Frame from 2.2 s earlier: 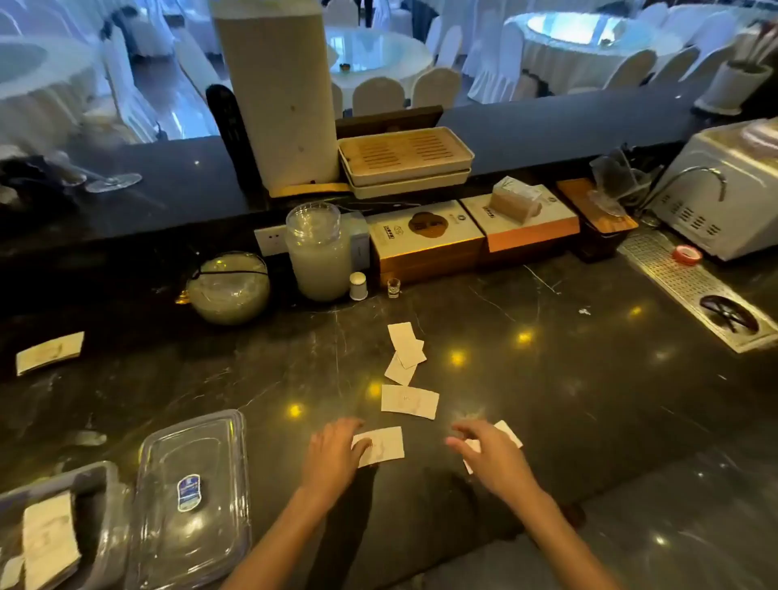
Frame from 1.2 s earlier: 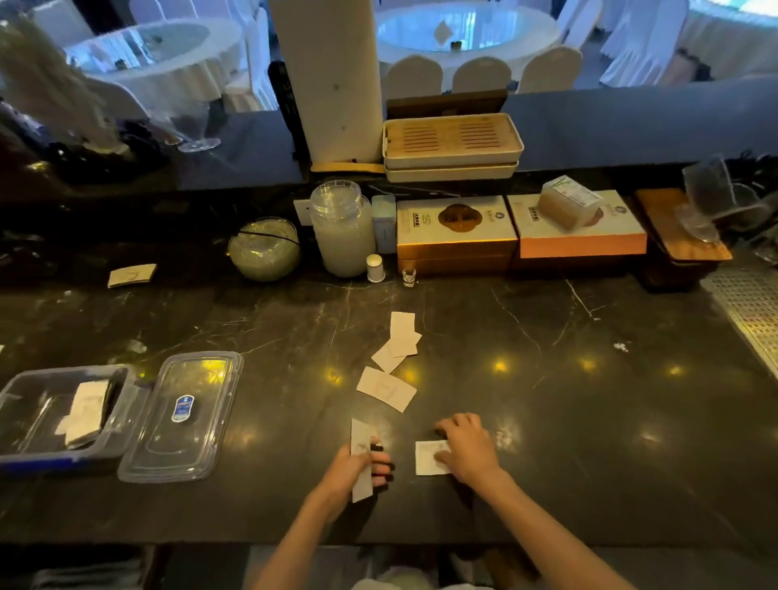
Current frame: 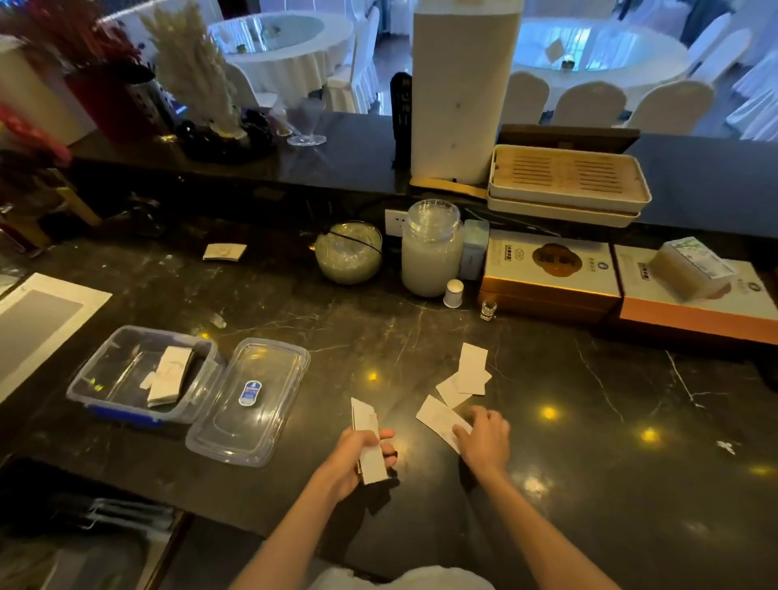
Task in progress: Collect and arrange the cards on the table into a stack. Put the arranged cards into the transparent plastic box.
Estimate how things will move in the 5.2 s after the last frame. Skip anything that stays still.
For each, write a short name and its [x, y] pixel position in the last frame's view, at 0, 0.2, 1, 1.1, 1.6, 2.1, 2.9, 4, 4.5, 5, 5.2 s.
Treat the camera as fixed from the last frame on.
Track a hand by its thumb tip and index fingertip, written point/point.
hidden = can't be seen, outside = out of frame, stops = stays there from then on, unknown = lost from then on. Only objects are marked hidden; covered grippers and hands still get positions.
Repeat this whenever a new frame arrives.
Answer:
white paper cards: [368, 440] [368, 422] [404, 391] [403, 379] [403, 374] [429, 378] [397, 380] [346, 505] [333, 515] [265, 475] [168, 404]
overlapping white paper cards: [467, 375] [467, 375] [465, 375] [470, 382] [470, 391] [470, 396] hidden hidden hidden hidden hidden
left hand: [378, 449]/[385, 434] [379, 427]/[382, 396] [420, 380]/[428, 380] [417, 370]/[424, 365] [414, 365]/[419, 359] [440, 371]/[445, 359] [412, 371]/[409, 356] [331, 512]/[348, 490] [313, 522]/[330, 494] [257, 485]/[275, 458] [161, 411]/[182, 384]
right hand: [457, 426]/[469, 413] [456, 439]/[467, 420] [448, 370]/[453, 368] [470, 370]/[486, 384] [453, 387]/[476, 413] [469, 388]/[480, 399] [409, 377]/[419, 370] [363, 534]/[363, 489] [346, 565]/[354, 496] [276, 483]/[277, 454] [190, 414]/[189, 385]

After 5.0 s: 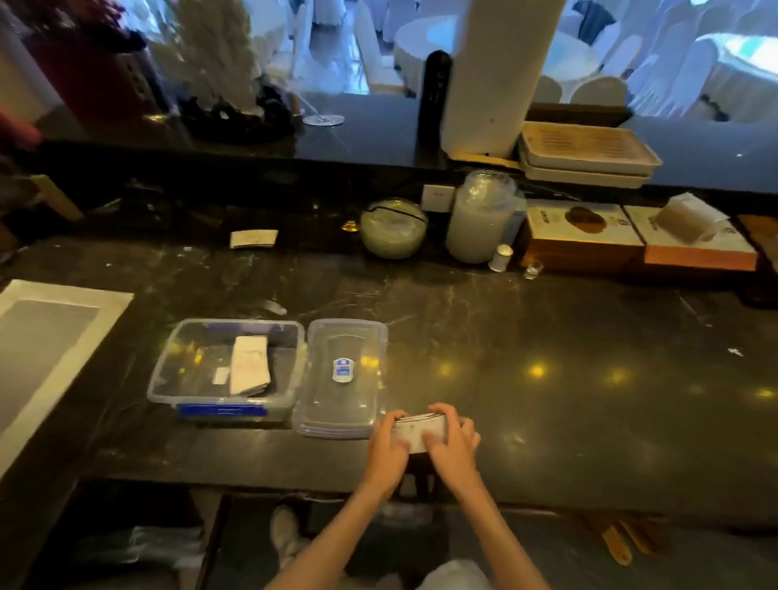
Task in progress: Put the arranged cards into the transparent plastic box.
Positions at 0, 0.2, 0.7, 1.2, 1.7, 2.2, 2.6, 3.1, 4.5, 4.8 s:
white paper cards: [418, 432] [323, 377] [198, 306] [177, 239] [171, 237] [168, 256] [173, 254] [179, 256] [248, 214] [257, 235]
left hand: [403, 446]/[410, 419] [314, 384]/[320, 358] [186, 295]/[202, 287] [160, 231]/[156, 204] [173, 228]/[178, 210] [168, 242]/[168, 225] [163, 235]/[168, 228] [149, 229]/[179, 225] [241, 239]/[240, 240] [249, 241]/[247, 246]
right hand: [430, 437]/[424, 411] [337, 385]/[330, 356] [200, 301]/[208, 288] [180, 266]/[195, 235] [148, 243]/[173, 244] [184, 253]/[189, 252] [197, 248]/[198, 247] [190, 250]/[194, 243] [248, 211]/[243, 206] [258, 228]/[247, 224]

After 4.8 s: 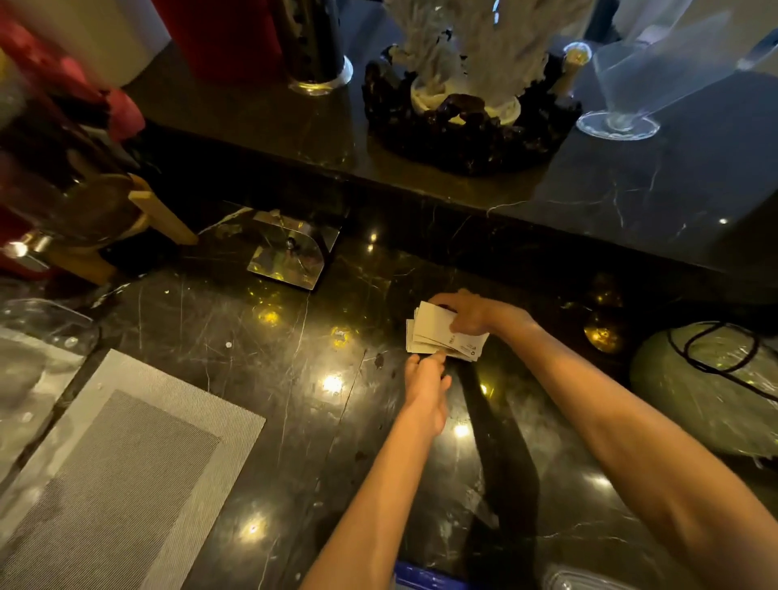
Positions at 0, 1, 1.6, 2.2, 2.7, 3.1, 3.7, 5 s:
white paper cards: [449, 331] [466, 409] [457, 425] [468, 413] [462, 411] [462, 416] outside outside
left hand: [444, 359]/[430, 348] [435, 424]/[463, 381] [443, 412]/[437, 377] [442, 383]/[456, 373] [438, 381]/[453, 377] [433, 376]/[446, 400] outside outside
right hand: [455, 325]/[430, 302] [467, 433]/[509, 384] [486, 415]/[484, 405] [500, 401]/[504, 379] [494, 408]/[495, 383] [497, 400]/[479, 398] outside outside

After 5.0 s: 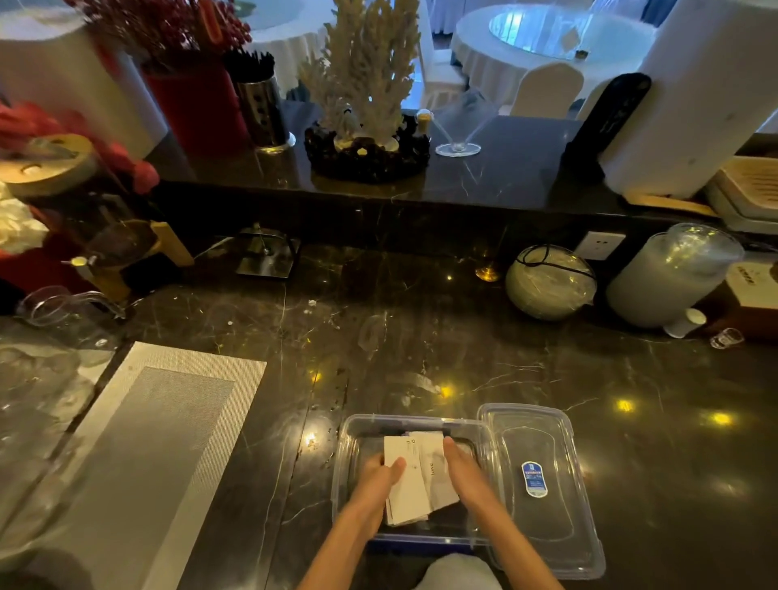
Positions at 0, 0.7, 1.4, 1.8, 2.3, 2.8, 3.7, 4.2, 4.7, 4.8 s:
white paper cards: [405, 479] [429, 480] [402, 468] [404, 475] stops
thick stack of white cards: [435, 468] [461, 479] [462, 478] [462, 478] [462, 478] [462, 478] [462, 476] [468, 483] stops
clear plastic lid with blue sticker: [535, 483] [535, 483] [535, 483] [535, 483] [535, 483] [535, 483] [535, 483] [535, 483] [503, 475] [502, 475]
left hand: [404, 464]/[402, 454] [427, 464]/[422, 454] [401, 458]/[399, 450] [391, 467]/[400, 452] [404, 481]/[411, 459] [403, 483]/[412, 462] [464, 467]/[461, 457] [468, 450]/[459, 426] [532, 431]/[516, 405] [531, 431]/[515, 406]
right hand: [446, 437]/[423, 450] [466, 450]/[457, 453] [401, 486]/[403, 480] [416, 468]/[409, 465] [410, 473]/[408, 469] [409, 477]/[407, 474] [473, 461]/[460, 466] [534, 464]/[518, 465] outside outside

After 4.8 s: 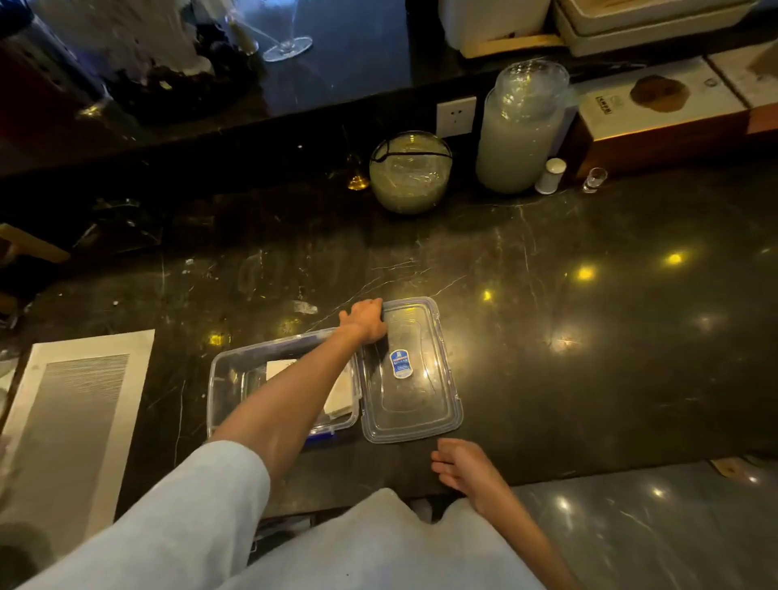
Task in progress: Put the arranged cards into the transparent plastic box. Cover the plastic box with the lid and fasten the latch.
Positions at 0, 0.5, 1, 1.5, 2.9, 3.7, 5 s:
clear plastic lid with blue sticker: [402, 367] [415, 371] [313, 332] [276, 388] [287, 387] stops
left hand: [388, 323]/[380, 305] [403, 312]/[399, 304] [237, 326]/[235, 303] [214, 413]/[211, 388] [238, 397]/[208, 363] [271, 355]/[266, 334] [263, 350]/[262, 340]
right hand: [440, 452]/[434, 447] [445, 441]/[433, 446] [386, 359]/[385, 339] [329, 361]/[333, 343] [336, 375]/[352, 350] [272, 438]/[276, 410] [294, 474]/[289, 416]

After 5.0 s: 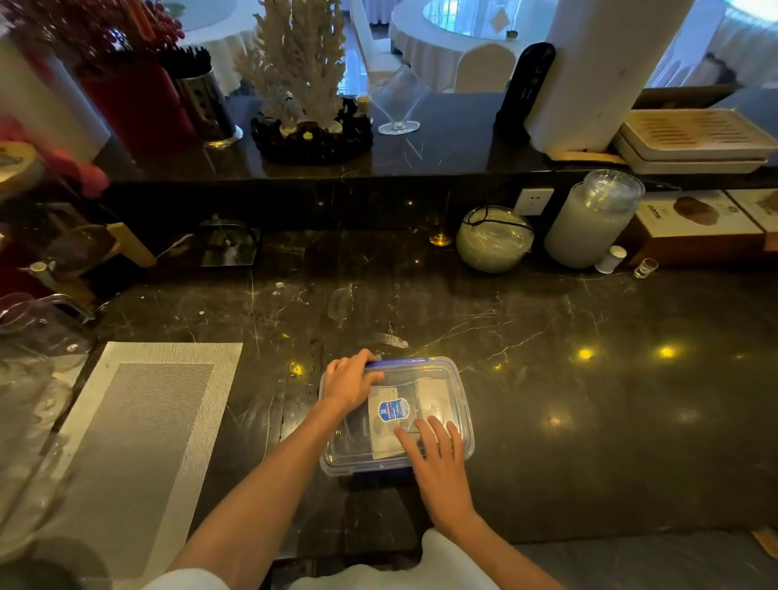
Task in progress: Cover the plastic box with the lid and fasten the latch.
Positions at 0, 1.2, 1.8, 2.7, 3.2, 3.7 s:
white paper cards: [385, 422] [384, 423] [369, 432] [372, 375] [366, 309] [364, 297]
thick stack of white cards: [436, 409] [432, 403] [343, 385] [325, 366] [325, 315] [324, 303]
transparent plastic box with blue latches: [396, 418] [396, 421] [368, 430] [366, 376] [363, 310] [360, 298]
clear plastic lid with blue sticker: [395, 412] [393, 414] [364, 421] [364, 365] [359, 297] [357, 284]
left hand: [381, 371]/[375, 362] [371, 371]/[364, 363] [338, 437]/[292, 419] [306, 356]/[303, 355] [312, 304]/[295, 289] [344, 337]/[333, 305]
right hand: [402, 501]/[402, 439] [463, 450]/[465, 420] [418, 432]/[423, 415] [413, 386]/[417, 366] [405, 304]/[419, 286] [372, 327]/[386, 300]

